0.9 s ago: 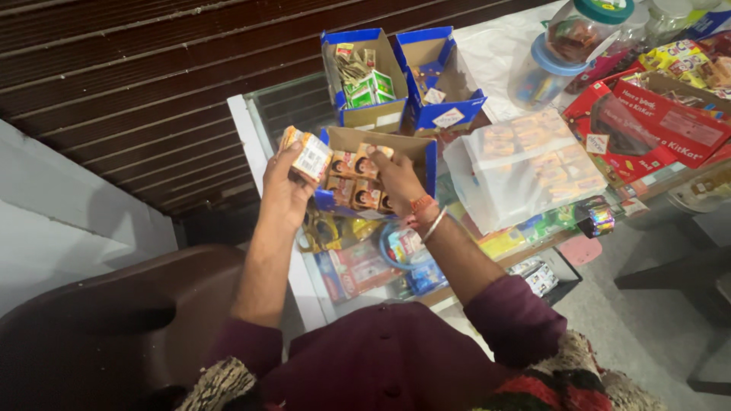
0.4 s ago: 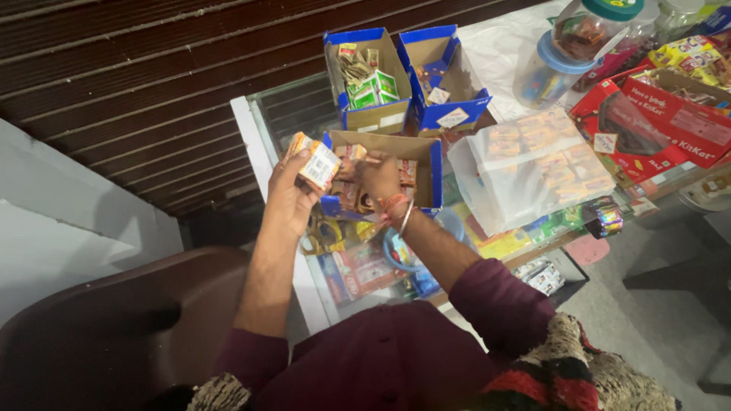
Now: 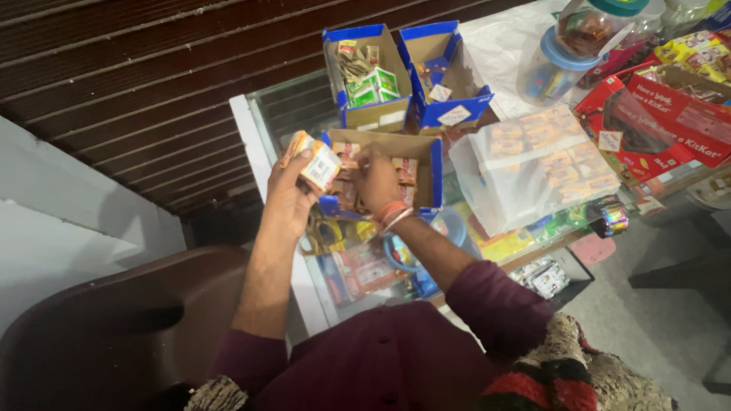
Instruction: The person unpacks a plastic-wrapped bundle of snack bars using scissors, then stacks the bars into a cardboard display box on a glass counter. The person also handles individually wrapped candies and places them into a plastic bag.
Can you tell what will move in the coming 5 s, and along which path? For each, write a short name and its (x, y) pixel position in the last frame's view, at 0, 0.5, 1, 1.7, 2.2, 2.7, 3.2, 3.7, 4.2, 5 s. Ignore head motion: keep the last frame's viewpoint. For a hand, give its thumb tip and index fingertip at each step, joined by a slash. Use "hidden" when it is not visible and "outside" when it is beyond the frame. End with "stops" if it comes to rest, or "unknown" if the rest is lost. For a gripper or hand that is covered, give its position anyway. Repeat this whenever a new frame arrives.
orange snack bar: (319, 167) (352, 163) (346, 189) (339, 190) stops
orange snack bar: (302, 150) (330, 150) (309, 150) (316, 155) (377, 161) stops
left hand: (305, 154)/(307, 142) (342, 161)/(322, 138) (320, 159)/(304, 143) (328, 165)/(312, 146) (371, 185)/(358, 141) (334, 184)/(324, 151) (334, 187)/(327, 155) (381, 190)/(377, 165) (482, 199)/(480, 166) (500, 160)/(494, 134)
right hand: (352, 168)/(356, 155) (359, 163)/(352, 170) (345, 188)/(358, 191) (354, 186)/(358, 182) (370, 160)/(373, 151) (379, 169)/(388, 158) (380, 177)/(379, 164) (420, 184)/(413, 170) (523, 182)/(536, 155) (523, 184)/(536, 157)

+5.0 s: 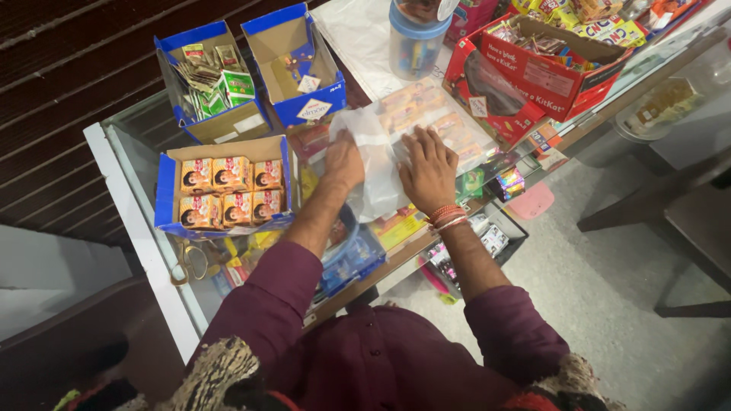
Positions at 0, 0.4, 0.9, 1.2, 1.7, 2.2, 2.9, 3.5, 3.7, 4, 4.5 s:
blue cardboard display box: (225, 186) (225, 186) (225, 186) (225, 186) (213, 193) stops
orange snack bar: hidden hidden hidden (335, 151) (282, 157) (258, 175) (244, 175) hidden hidden hidden hidden
orange snack bar: hidden hidden (371, 174) (354, 182) (295, 212) (114, 194) (146, 186) (218, 191) (222, 185) (247, 166) (267, 165)
orange snack bar: hidden hidden hidden (348, 208) (291, 238) (150, 225) (174, 217) (202, 171) (199, 169) (178, 164) (190, 175)
left hand: (376, 144)/(365, 116) (364, 162)/(351, 131) (371, 182)/(366, 159) (352, 212)/(343, 170) (306, 237)/(290, 191) (143, 205)/(121, 183) (169, 194)/(156, 176) (203, 184)/(201, 163) (192, 176)/(193, 164) (172, 175)/(171, 164) (186, 183)/(183, 176)
right hand: (400, 165)/(406, 135) (401, 164)/(406, 135) (403, 164)/(408, 136) (397, 156)/(404, 135) (267, 159)/(289, 146) (244, 189)/(250, 167) (228, 181)/(228, 173) (216, 186)/(219, 172) (204, 198)/(218, 171) (239, 179)/(256, 141) (270, 169)/(272, 141)

